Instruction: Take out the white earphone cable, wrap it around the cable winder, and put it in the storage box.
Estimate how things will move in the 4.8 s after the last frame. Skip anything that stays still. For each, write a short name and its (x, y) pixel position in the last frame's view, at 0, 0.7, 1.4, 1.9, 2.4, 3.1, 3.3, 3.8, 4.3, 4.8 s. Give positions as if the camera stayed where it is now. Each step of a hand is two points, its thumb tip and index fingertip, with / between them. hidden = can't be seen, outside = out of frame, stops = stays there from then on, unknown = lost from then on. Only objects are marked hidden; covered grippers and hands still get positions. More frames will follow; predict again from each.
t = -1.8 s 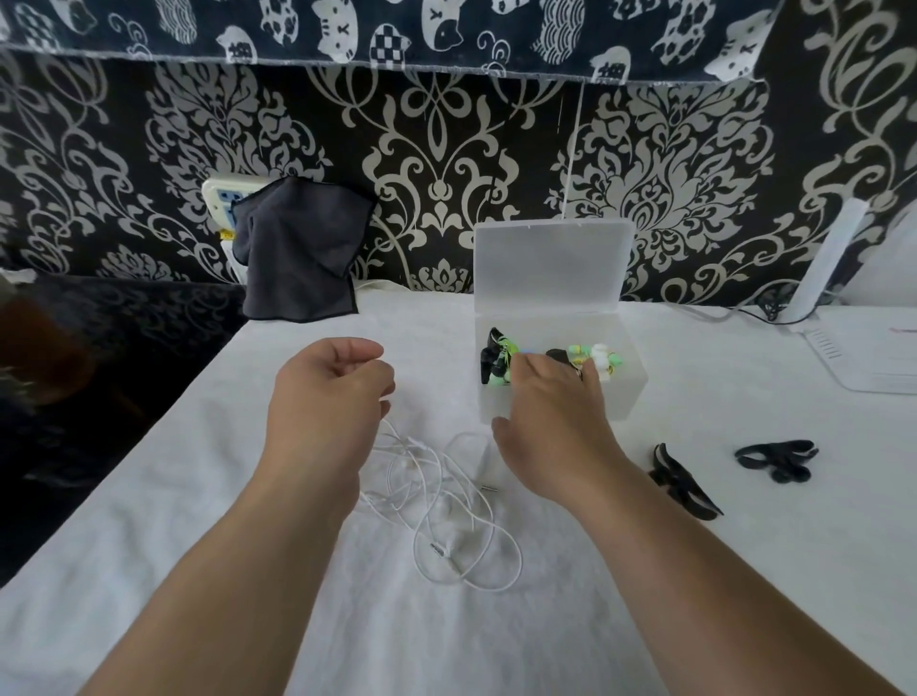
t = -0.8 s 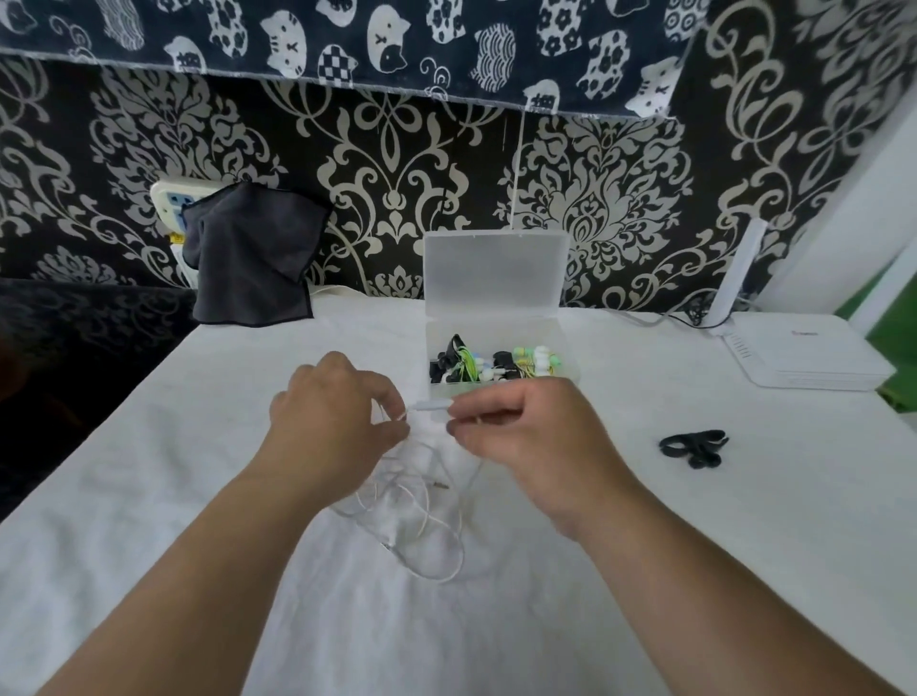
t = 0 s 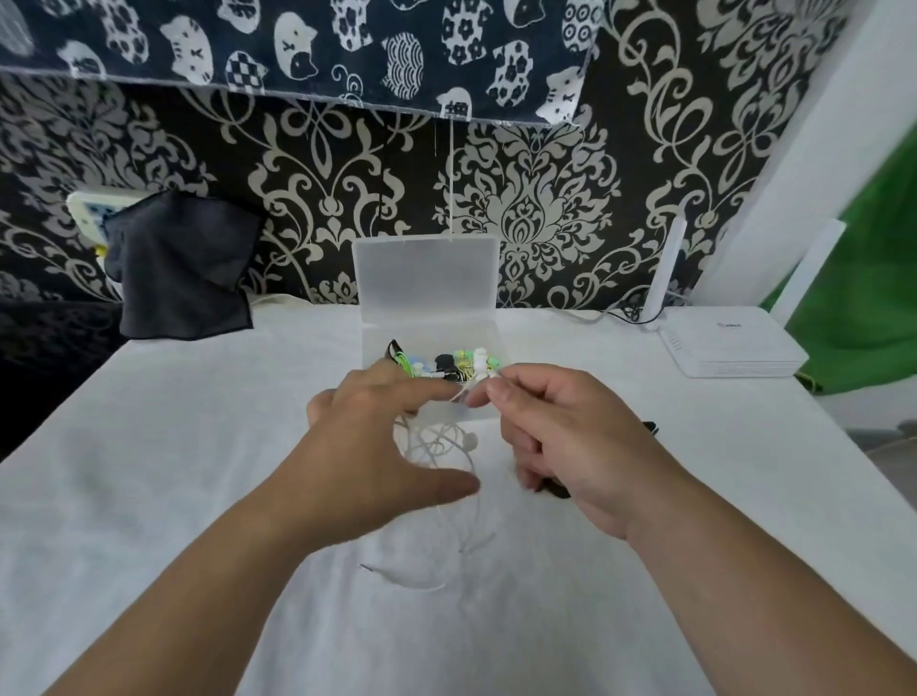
white earphone cable: (451, 438) (467, 441) (530, 436) (525, 495) (564, 441) (542, 467) (541, 463) (556, 478) (548, 479) (541, 472)
white earphone cable: (427, 481) (348, 540) (305, 543) (398, 579) (379, 549) (389, 536) (379, 529) (387, 536) (390, 541) (385, 547)
left hand: (486, 476)/(474, 406) (325, 335)/(311, 371) (302, 345)/(265, 393) (443, 428)/(448, 414) (447, 418)/(432, 435) (408, 382)/(428, 402) (410, 394)/(417, 401) (416, 430)/(422, 396) (403, 417)/(414, 387) (412, 432)/(440, 417)
right hand: (488, 386)/(467, 412) (550, 364)/(593, 409) (636, 403)/(659, 427) (459, 439)/(466, 454) (611, 313)/(639, 352) (516, 378)/(538, 393) (534, 364)/(560, 371) (551, 358)/(599, 378) (534, 377)/(573, 392) (551, 355)/(575, 375)

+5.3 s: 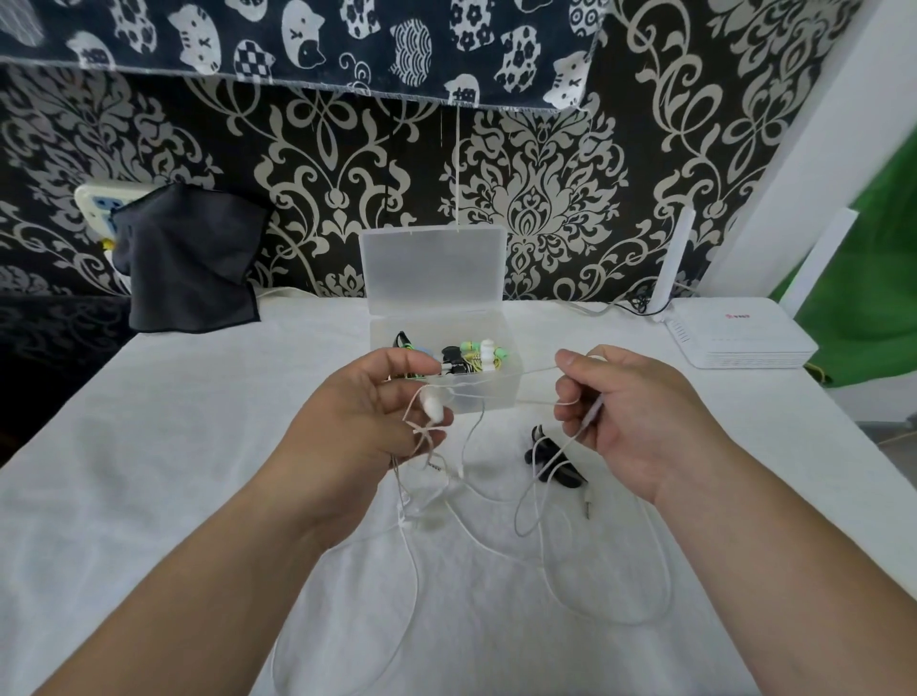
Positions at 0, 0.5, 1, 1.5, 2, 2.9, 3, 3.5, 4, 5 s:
white earphone cable: (552, 459) (568, 451) (552, 456) (546, 462) (546, 464) (542, 447) (545, 447) (589, 441) (635, 432) (552, 489)
black cable winder: (630, 432) (630, 432) (630, 432) (630, 432) (630, 432) (630, 432) (630, 432) (630, 432) (630, 432) (554, 404)
left hand: (424, 460)/(445, 378) (443, 388)/(441, 407) (433, 393)/(442, 395) (428, 408)/(458, 383) (420, 440)/(422, 457) (355, 318)/(416, 404) (354, 334)/(416, 400) (391, 376)/(365, 440) (421, 371)/(427, 403) (455, 402)/(468, 418)
right hand: (551, 357)/(578, 372) (578, 318)/(603, 340) (539, 361)/(590, 368) (519, 379)/(564, 389) (520, 381)/(542, 398) (541, 388)/(555, 396) (553, 375)/(567, 383) (570, 349)/(601, 365) (674, 318)/(666, 326) (560, 430)/(538, 391)

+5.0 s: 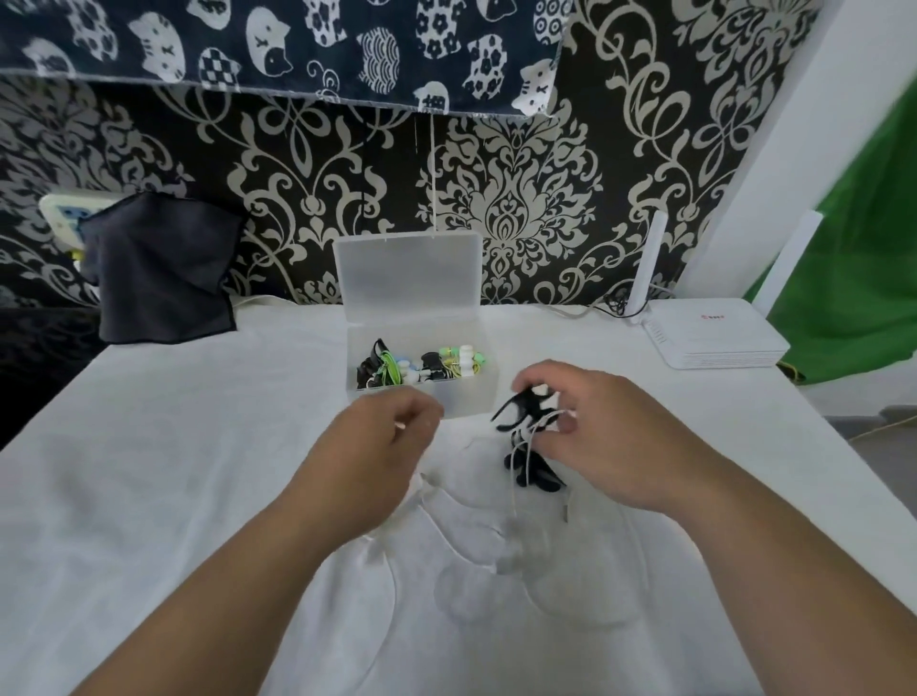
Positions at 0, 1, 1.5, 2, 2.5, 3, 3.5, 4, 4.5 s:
white earphone cable: (527, 495) (501, 494) (531, 492) (483, 508) (497, 511) (504, 516) (595, 347) (583, 404) (522, 393)
black cable winder: (526, 410) (430, 410) (392, 411) (424, 421) (456, 427) (468, 441) (408, 392) (423, 415) (397, 402)
left hand: (430, 409)/(443, 426) (428, 434)/(449, 402) (365, 438)/(390, 394) (416, 442)/(431, 400) (478, 441)/(469, 400) (478, 446)/(468, 425) (403, 390)/(410, 384) (410, 417)/(422, 395) (384, 403)/(399, 385)
right hand: (534, 435)/(512, 397) (477, 429)/(473, 440) (518, 394)/(517, 402) (453, 430)/(452, 432) (471, 421)/(472, 433) (471, 420)/(472, 430) (682, 315)/(678, 327) (638, 363)/(634, 362) (535, 384)/(536, 385)

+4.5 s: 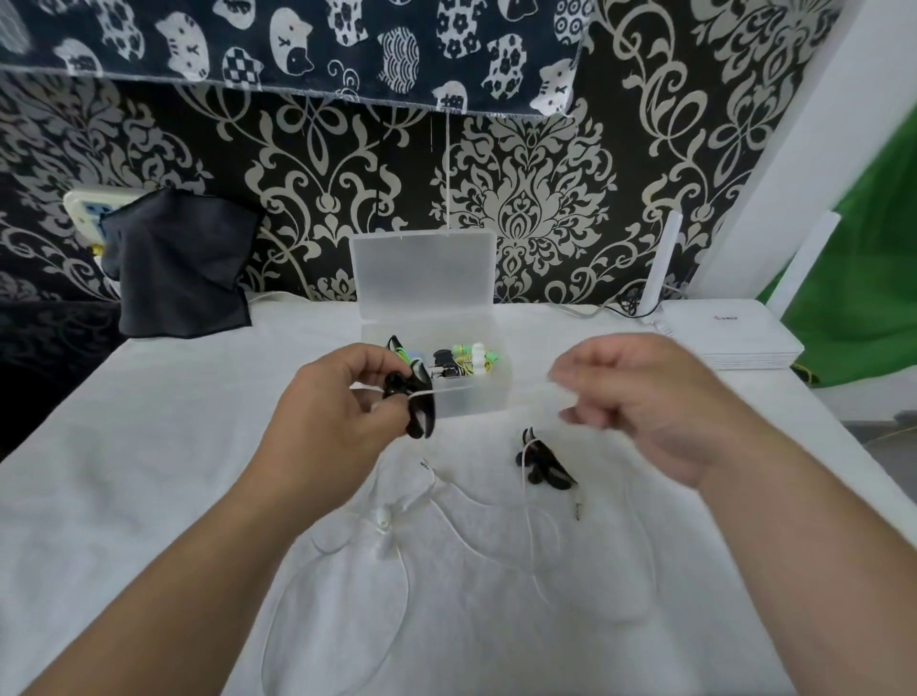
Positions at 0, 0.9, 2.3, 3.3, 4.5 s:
white earphone cable: (537, 390) (561, 399) (464, 435) (513, 427) (466, 418)
black cable winder: (414, 397) (419, 397) (444, 389) (503, 452) (443, 390)
left hand: (400, 398)/(415, 381) (405, 404)/(422, 383) (433, 406)/(440, 375) (486, 470)/(498, 436) (432, 401)/(437, 378)
right hand: (550, 382)/(551, 382) (632, 369)/(628, 368) (460, 439)/(458, 487) (521, 351)/(512, 383) (494, 462)/(504, 507)

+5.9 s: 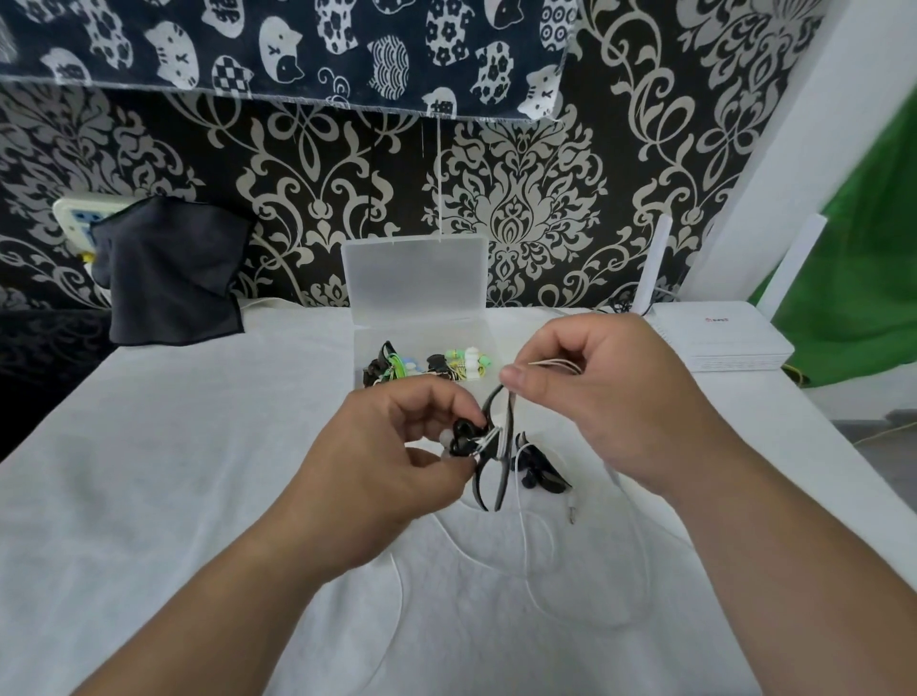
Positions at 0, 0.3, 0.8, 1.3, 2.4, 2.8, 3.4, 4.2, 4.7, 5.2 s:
white earphone cable: (504, 431) (505, 432) (506, 449) (423, 388) (441, 396) (437, 423) (497, 442) (425, 387) (438, 406) (455, 426)
black cable winder: (487, 445) (491, 439) (496, 459) (412, 381) (433, 391) (427, 410) (481, 452) (416, 387) (431, 398) (451, 421)
left hand: (471, 468)/(490, 429) (484, 465)/(489, 421) (482, 478)/(500, 444) (406, 404)/(408, 370) (426, 414)/(431, 377) (417, 434)/(432, 400) (465, 468)/(493, 431) (410, 406)/(412, 375) (415, 418)/(432, 386) (428, 441)/(455, 414)
right hand: (498, 370)/(515, 386) (495, 360)/(513, 400) (479, 372)/(506, 409) (437, 434)/(438, 482) (454, 421)/(451, 480) (455, 431)/(474, 456) (496, 371)/(504, 380) (444, 444)/(436, 493) (465, 444)/(475, 490) (483, 409)/(485, 453)

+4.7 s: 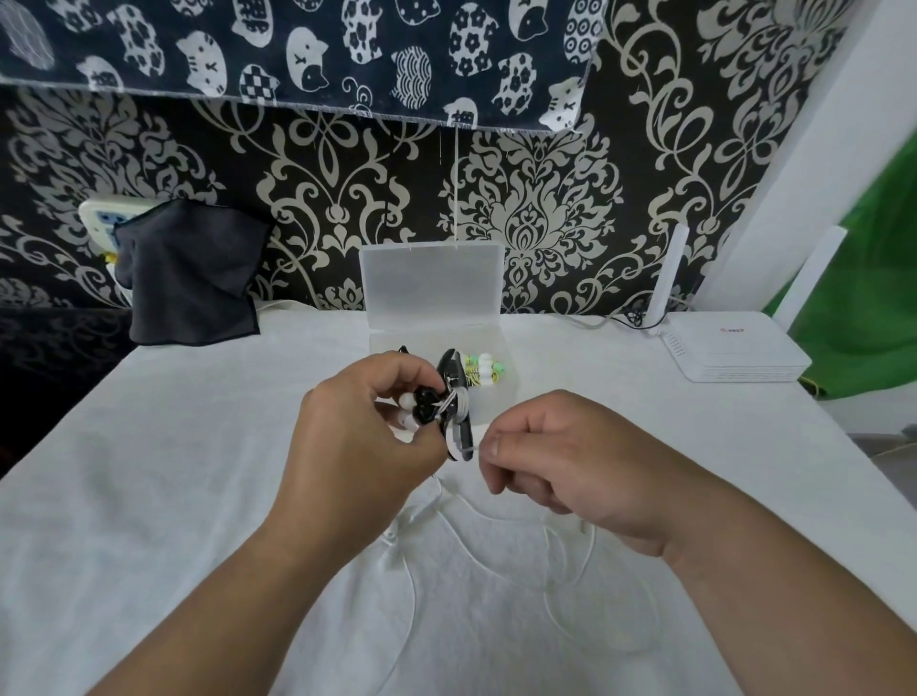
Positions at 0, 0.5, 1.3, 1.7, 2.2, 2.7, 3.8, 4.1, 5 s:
white earphone cable: (457, 413) (474, 434) (526, 463) (485, 415) (451, 411) (508, 452) (486, 447) (521, 463) (444, 410)
black cable winder: (450, 405) (470, 428) (514, 466) (477, 411) (441, 404) (497, 449) (479, 441) (510, 464) (434, 404)
left hand: (433, 424)/(452, 393) (445, 448)/(475, 421) (499, 487)/(522, 453) (464, 438)/(473, 399) (432, 427)/(445, 393) (476, 467)/(502, 432) (457, 460)/(484, 438) (484, 480)/(516, 455) (425, 427)/(432, 396)
right hand: (483, 451)/(494, 499) (502, 417)/(505, 461) (517, 365)/(523, 417) (488, 441)/(487, 473) (453, 452)/(454, 510) (526, 363)/(525, 401) (510, 388)/(517, 428) (506, 379)/(528, 423) (468, 461)/(474, 506)

